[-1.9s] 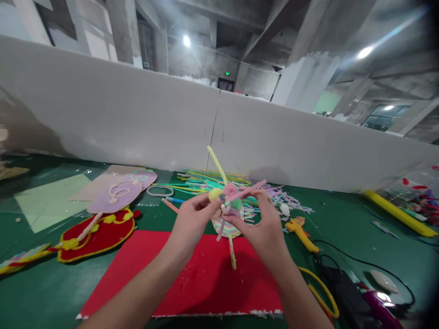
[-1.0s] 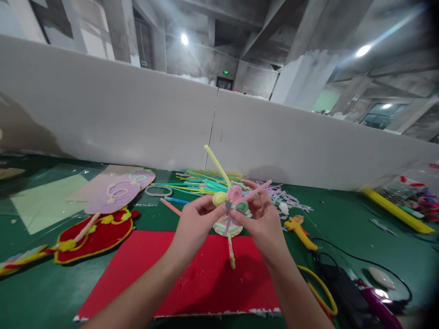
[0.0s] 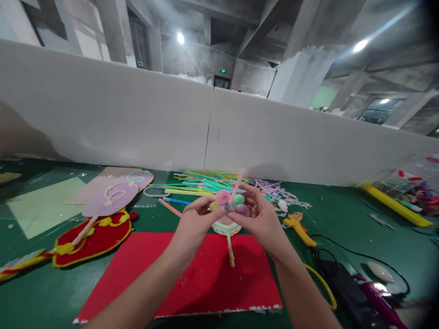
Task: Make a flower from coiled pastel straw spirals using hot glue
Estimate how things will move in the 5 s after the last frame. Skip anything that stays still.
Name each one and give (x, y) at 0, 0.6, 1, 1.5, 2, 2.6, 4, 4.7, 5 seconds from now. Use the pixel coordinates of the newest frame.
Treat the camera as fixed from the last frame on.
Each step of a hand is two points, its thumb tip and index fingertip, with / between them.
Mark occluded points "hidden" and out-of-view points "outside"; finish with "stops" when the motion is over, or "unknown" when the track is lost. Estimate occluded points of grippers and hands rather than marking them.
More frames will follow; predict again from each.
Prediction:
pastel spiral flower with loose ends: (229, 205) (231, 202) (229, 209) (223, 215) (215, 233) (213, 218) (212, 257) (212, 262) (214, 265)
left hand: (228, 207)/(227, 203) (218, 205)/(222, 191) (222, 208)/(225, 208) (218, 214)/(220, 220) (212, 232)/(214, 234) (214, 220)/(213, 214) (212, 254)/(210, 246) (208, 251)/(207, 243) (211, 257)/(210, 251)
right hand: (230, 214)/(234, 186) (233, 211)/(237, 188) (229, 216)/(230, 201) (236, 222)/(225, 224) (230, 242)/(218, 251) (234, 224)/(219, 217) (219, 257)/(217, 249) (220, 262)/(216, 247) (221, 268)/(218, 257)

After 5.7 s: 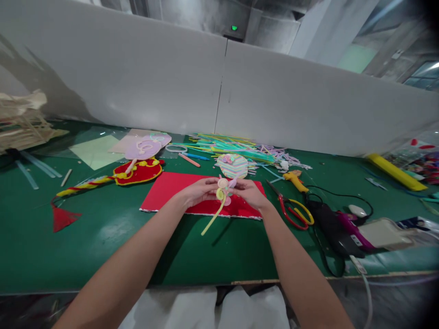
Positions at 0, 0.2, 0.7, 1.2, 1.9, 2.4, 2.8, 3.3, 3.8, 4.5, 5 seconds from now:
pastel spiral flower with loose ends: (225, 191) (225, 190) (225, 183) (226, 179) (224, 184) (224, 186) (223, 189) (224, 188) (223, 188) (235, 175) (233, 172)
left hand: (224, 185)/(226, 183) (224, 185)/(227, 184) (221, 181)/(222, 178) (222, 179)/(221, 175) (221, 183)/(222, 183) (223, 188)/(227, 185) (221, 187)/(223, 192) (224, 184)/(223, 186) (221, 182)/(223, 180) (227, 172)/(233, 169) (228, 173)/(232, 169)
right hand: (229, 191)/(226, 187) (230, 189)/(227, 186) (228, 184)/(230, 169) (230, 180)/(229, 179) (229, 185)/(227, 185) (228, 185)/(228, 189) (227, 190)/(228, 192) (226, 188)/(229, 192) (225, 188)/(226, 190) (237, 175)/(234, 171) (241, 177)/(234, 169)

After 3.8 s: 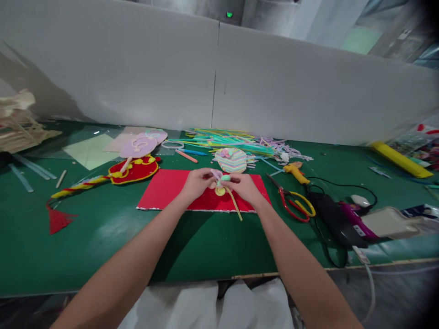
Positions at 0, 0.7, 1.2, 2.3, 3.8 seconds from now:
pastel spiral flower with loose ends: (220, 183) (232, 169) (229, 166) (231, 170) (232, 170)
left hand: (217, 177)/(220, 175) (223, 166)/(230, 164) (225, 167)/(228, 163) (225, 168)/(229, 166) (223, 169)/(230, 170)
right hand: (222, 183)/(223, 185) (234, 169)/(231, 165) (238, 172)/(230, 163) (230, 170)/(233, 170) (232, 168)/(238, 179)

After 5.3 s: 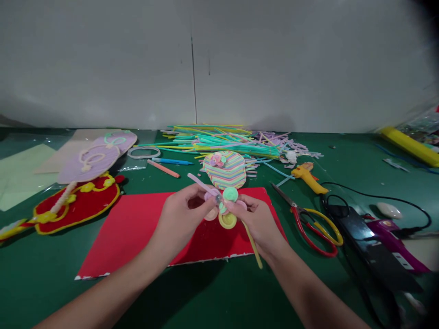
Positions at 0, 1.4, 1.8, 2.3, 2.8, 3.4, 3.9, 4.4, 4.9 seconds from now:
pastel spiral flower with loose ends: (225, 207) (228, 206) (228, 201) (226, 204) (224, 207) (212, 194) (214, 194) (210, 192) (218, 210)
left hand: (219, 196)/(217, 194) (225, 207)/(227, 200) (220, 197)/(219, 198) (221, 200)/(221, 205) (219, 199)/(218, 198) (205, 185)/(205, 191) (213, 198)/(213, 191) (209, 193)/(208, 193) (217, 213)/(216, 217)
right hand: (223, 206)/(224, 205) (229, 204)/(231, 210) (231, 199)/(229, 200) (222, 207)/(222, 201) (220, 208)/(221, 207) (225, 208)/(225, 192) (229, 206)/(230, 190) (233, 211)/(218, 208) (229, 211)/(225, 200)

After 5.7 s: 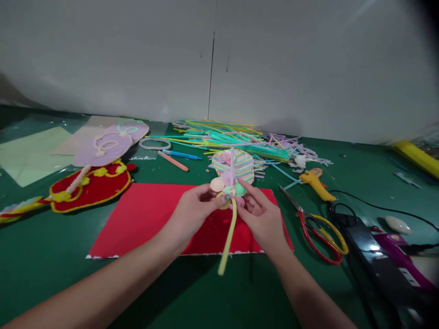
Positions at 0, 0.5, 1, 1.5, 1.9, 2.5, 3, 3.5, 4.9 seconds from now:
pastel spiral flower with loose ends: (228, 190) (228, 189) (228, 191) (238, 200) (237, 200) (236, 198) (236, 199) (233, 204) (232, 203)
left hand: (232, 197)/(230, 189) (228, 192)/(228, 187) (228, 192)/(227, 194) (230, 202)/(232, 202) (232, 203)/(233, 202) (231, 199)/(229, 196) (229, 199)/(227, 198) (224, 193)/(229, 190) (226, 192)/(227, 197)
right hand: (235, 204)/(238, 180) (233, 206)/(239, 180) (235, 209)/(227, 204) (235, 202)/(247, 187) (238, 200)/(240, 202) (237, 196)/(239, 199) (237, 197)/(238, 198) (230, 203)/(232, 204) (231, 202)/(234, 204)

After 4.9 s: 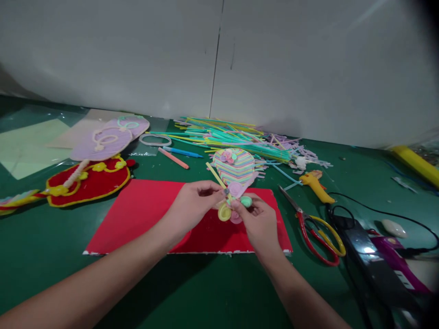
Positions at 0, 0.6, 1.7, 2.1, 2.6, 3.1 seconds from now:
pastel spiral flower with loose ends: (233, 202) (234, 202) (240, 207) (237, 211) (232, 196) (232, 198)
left hand: (228, 191)/(228, 196) (230, 192)/(228, 197) (233, 204)/(249, 192) (232, 216)/(244, 187) (232, 203)/(238, 171) (235, 204)/(238, 177)
right hand: (233, 201)/(235, 203) (234, 203)/(237, 205) (249, 213)/(240, 211) (246, 219)/(235, 220) (253, 195)/(249, 182) (236, 204)/(234, 198)

